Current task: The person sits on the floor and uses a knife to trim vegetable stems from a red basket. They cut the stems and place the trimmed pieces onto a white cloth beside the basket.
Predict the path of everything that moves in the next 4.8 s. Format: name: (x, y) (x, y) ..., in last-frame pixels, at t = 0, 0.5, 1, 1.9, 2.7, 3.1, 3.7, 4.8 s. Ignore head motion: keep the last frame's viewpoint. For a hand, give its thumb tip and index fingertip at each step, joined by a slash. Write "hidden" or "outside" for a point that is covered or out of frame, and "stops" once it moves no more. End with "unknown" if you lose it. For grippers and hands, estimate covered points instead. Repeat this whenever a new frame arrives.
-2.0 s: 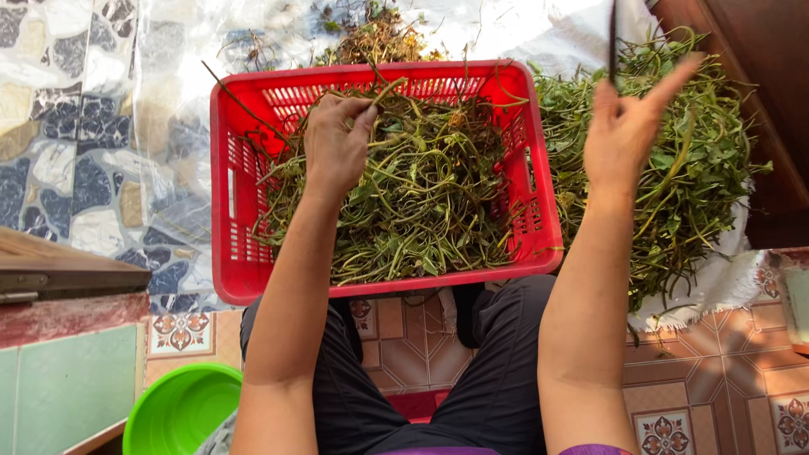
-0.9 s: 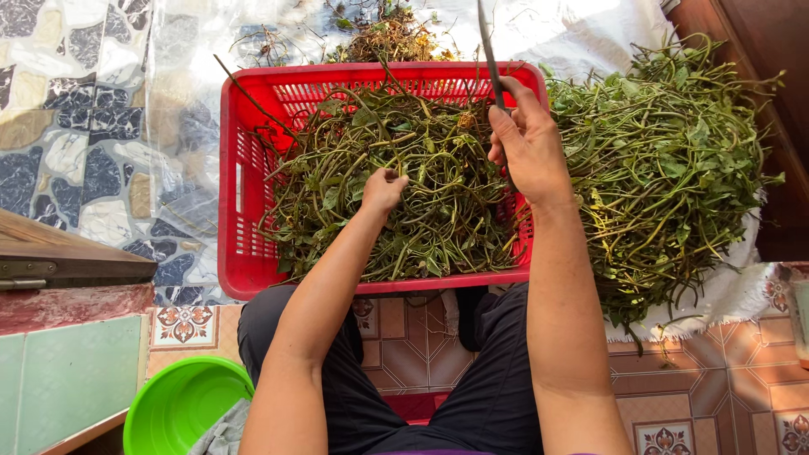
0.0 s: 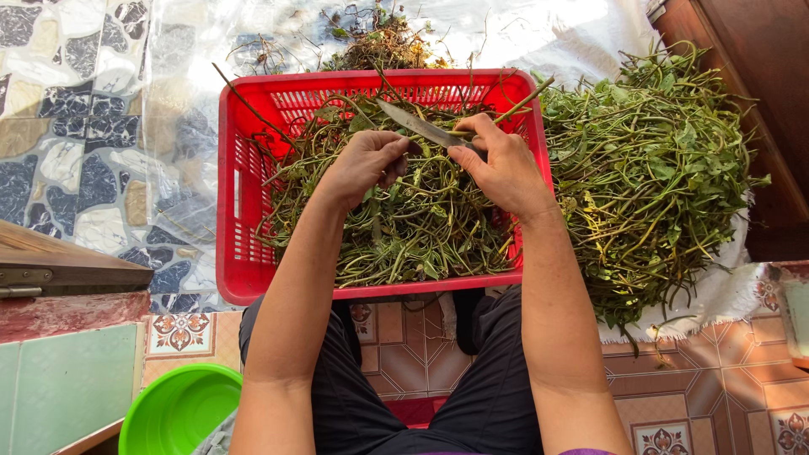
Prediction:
black-handled kitchen knife: (437, 134) (509, 137) (628, 78) (493, 107) (485, 117) (540, 99) (600, 79) (549, 80)
long green vegetable stem: (461, 131) (445, 120) hidden hidden hidden hidden hidden hidden
forked green vegetable stem: hidden hidden (428, 155) (472, 109) (461, 152) (456, 125) hidden hidden
long branched stem with leaves: hidden hidden hidden hidden hidden hidden (371, 146) (482, 105)
left hand: (407, 136)/(419, 150) (432, 129)/(443, 141) (444, 185)/(438, 174) (444, 129)/(451, 141) (465, 159)/(463, 170) (450, 150)/(447, 150) (366, 138)/(364, 131) (434, 159)/(430, 145)
right hand: (451, 148)/(461, 127) (509, 124)/(500, 87) (623, 101)/(723, 84) (513, 117)/(524, 111) (513, 118)/(461, 125) (455, 152)/(451, 130) (597, 100)/(678, 92) (569, 94)/(535, 95)

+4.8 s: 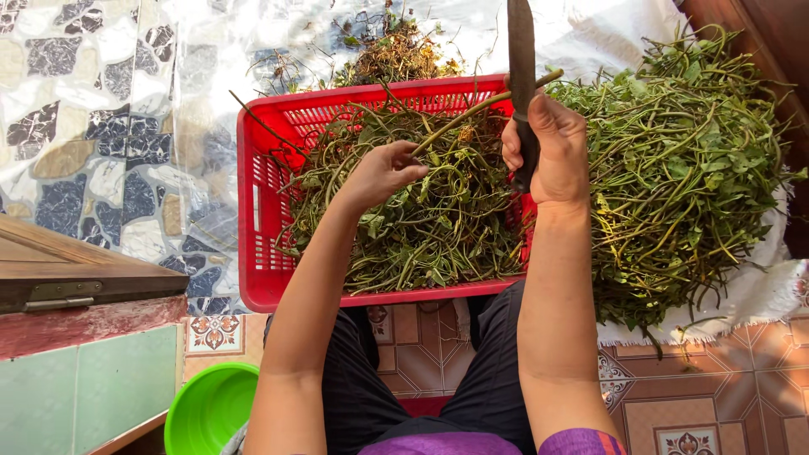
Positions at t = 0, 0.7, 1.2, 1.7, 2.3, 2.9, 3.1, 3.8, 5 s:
black-handled kitchen knife: (523, 91) (431, 122) (446, 119) (462, 115) (454, 121) (407, 147) (502, 95) (402, 148) (576, 88)
long branched stem with leaves: (465, 115) (458, 124) (409, 131) (428, 146) (434, 142) (425, 144) (490, 104) hidden hidden
left hand: (425, 169)/(422, 154) (409, 139)/(416, 139) (406, 137)/(419, 153) (408, 158)/(415, 167) (413, 164)/(420, 167) (403, 157)/(407, 149) (374, 162)/(370, 154) (406, 155)/(414, 161) (439, 171)/(434, 153)
right hand: (543, 106)/(512, 106) (447, 136)/(463, 122) (591, 100)/(660, 66) (473, 131)/(482, 126) (469, 133)/(484, 128) (427, 161)/(428, 156) (516, 115)/(532, 108) (422, 162)/(428, 119) (571, 106)/(636, 85)

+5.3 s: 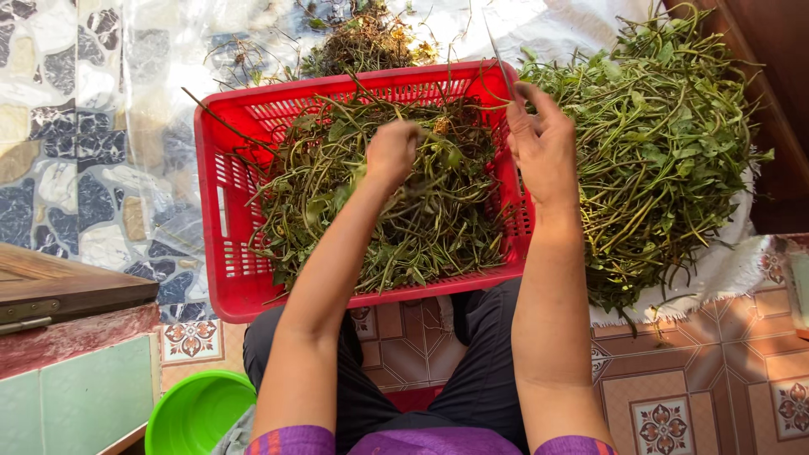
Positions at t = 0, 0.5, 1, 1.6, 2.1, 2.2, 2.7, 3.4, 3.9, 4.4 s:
black-handled kitchen knife: (507, 78) (450, 115) (400, 196) (392, 177) (491, 138) (512, 130) (617, 89) (468, 105) (404, 152) (661, 78)
leafy green vine: (432, 142) (427, 126) (374, 162) (403, 162) (394, 146) (404, 147) (408, 158) (392, 123) (390, 154) (389, 153)
left hand: (416, 135)/(421, 135) (393, 118)/(392, 101) (365, 142)/(384, 135) (377, 168)/(395, 169) (373, 161)/(385, 165) (371, 164)/(384, 155) (386, 180)/(398, 187) (361, 156)/(378, 163) (376, 162)/(392, 167) (386, 169)/(397, 175)
right hand: (507, 104)/(511, 85) (450, 151)/(459, 145) (391, 224)/(386, 196) (410, 195)/(417, 152) (425, 180)/(431, 128) (424, 167)/(415, 146) (610, 95)/(717, 69) (474, 130)/(511, 87) (417, 174)/(441, 133) (654, 98)/(770, 86)

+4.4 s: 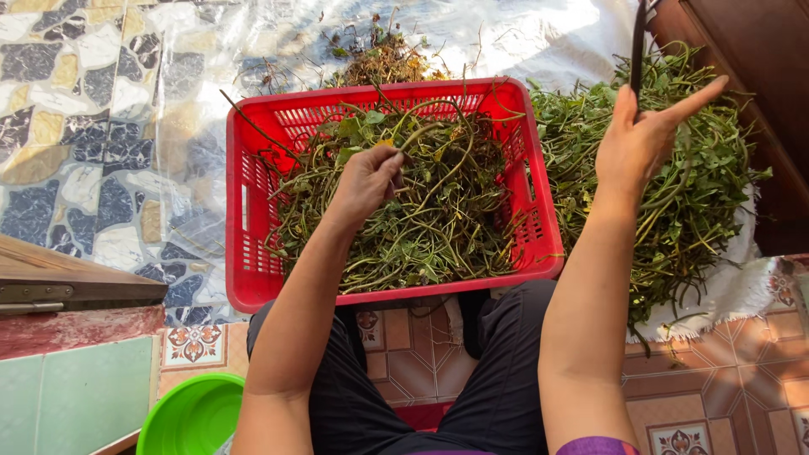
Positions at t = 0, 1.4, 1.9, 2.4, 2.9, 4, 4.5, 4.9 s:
black-handled kitchen knife: (636, 70) (458, 136) (558, 69) (548, 56) (493, 121) (464, 125) (464, 121) (483, 114)
leafy green vine: (404, 142) (456, 139) hidden hidden hidden hidden hidden hidden
curved vine with yellowing leaves: hidden hidden (417, 109) (424, 96) (432, 137) (427, 109) (424, 108) (435, 103)
left hand: (401, 156)/(410, 163) (440, 142)/(445, 138) (436, 117)/(435, 114) (449, 102)/(470, 115) (390, 142)/(403, 162) (441, 189)/(437, 187) (450, 188)/(443, 171) (443, 188)/(439, 184)
right hand: (631, 86)/(725, 70) (473, 148)/(471, 130) (558, 80)/(617, 65) (551, 81)/(542, 71) (509, 126)/(482, 96) (480, 114)/(451, 137) (482, 110)/(446, 138) (498, 101)/(468, 128)

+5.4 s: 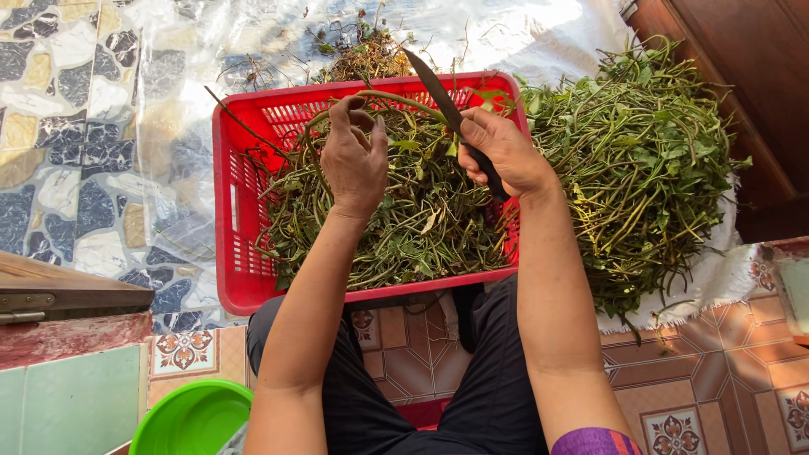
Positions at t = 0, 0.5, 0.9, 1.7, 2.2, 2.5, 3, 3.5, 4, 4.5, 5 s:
black-handled kitchen knife: (456, 123) (443, 109) (430, 116) (401, 132) (443, 118) (465, 111) (403, 130) (543, 93) (512, 92) (510, 81) (515, 100)
curved vine with yellowing leaves: (402, 100) (436, 109) (432, 138) (418, 137) (419, 132) (425, 134) (408, 135) hidden hidden hidden hidden
long brownish-green branched vine: hidden hidden hidden hidden hidden hidden hidden hidden (378, 118) (378, 107) (381, 96)
left hand: (381, 117)/(361, 101) (400, 130)/(395, 127) (395, 142)/(396, 134) (405, 150)/(411, 142) (392, 152)/(403, 149) (400, 162)/(408, 164) (386, 153)/(391, 151) (339, 184)/(309, 166) (356, 127)/(364, 122) (343, 124)/(353, 116) (319, 115)/(329, 101)
right hand: (466, 119)/(449, 127) (459, 128)/(463, 124) (498, 107)/(517, 76) (418, 149)/(422, 131) (434, 147)/(435, 125) (468, 126)/(485, 116) (427, 151)/(437, 101) (543, 104)/(602, 70) (505, 97)/(543, 69) (509, 96)/(510, 83) (526, 105)/(498, 63)

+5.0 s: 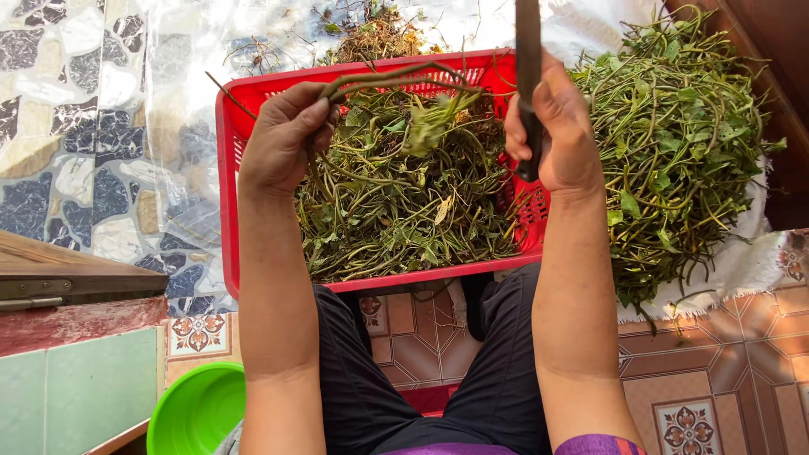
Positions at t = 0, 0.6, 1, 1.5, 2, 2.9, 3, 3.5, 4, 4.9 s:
black-handled kitchen knife: (528, 82) (495, 76) (467, 94) (432, 116) (425, 138) (566, 100) (491, 117) (619, 49) (592, 64) (476, 89)
long brownish-green branched vine: (386, 80) (424, 118) (415, 123) (428, 120) (406, 109) (399, 109) (413, 107) (380, 72) hidden hidden
left hand: (321, 102)/(331, 87) (411, 133)/(419, 140) (406, 135)/(411, 135) (401, 134)/(410, 136) (388, 125)/(394, 140) (401, 120)/(412, 136) (410, 124)/(421, 140) (348, 112)/(355, 121) (371, 130)/(371, 129) (403, 181)/(396, 171)
right hand: (539, 89)/(510, 41) (497, 92)/(519, 89) (574, 73)/(614, 26) (450, 134)/(468, 111) (430, 160)/(427, 104) (562, 73)/(590, 45) (495, 112)/(487, 73) (581, 80)/(649, 40) (580, 77)/(633, 51) (474, 106)/(500, 68)

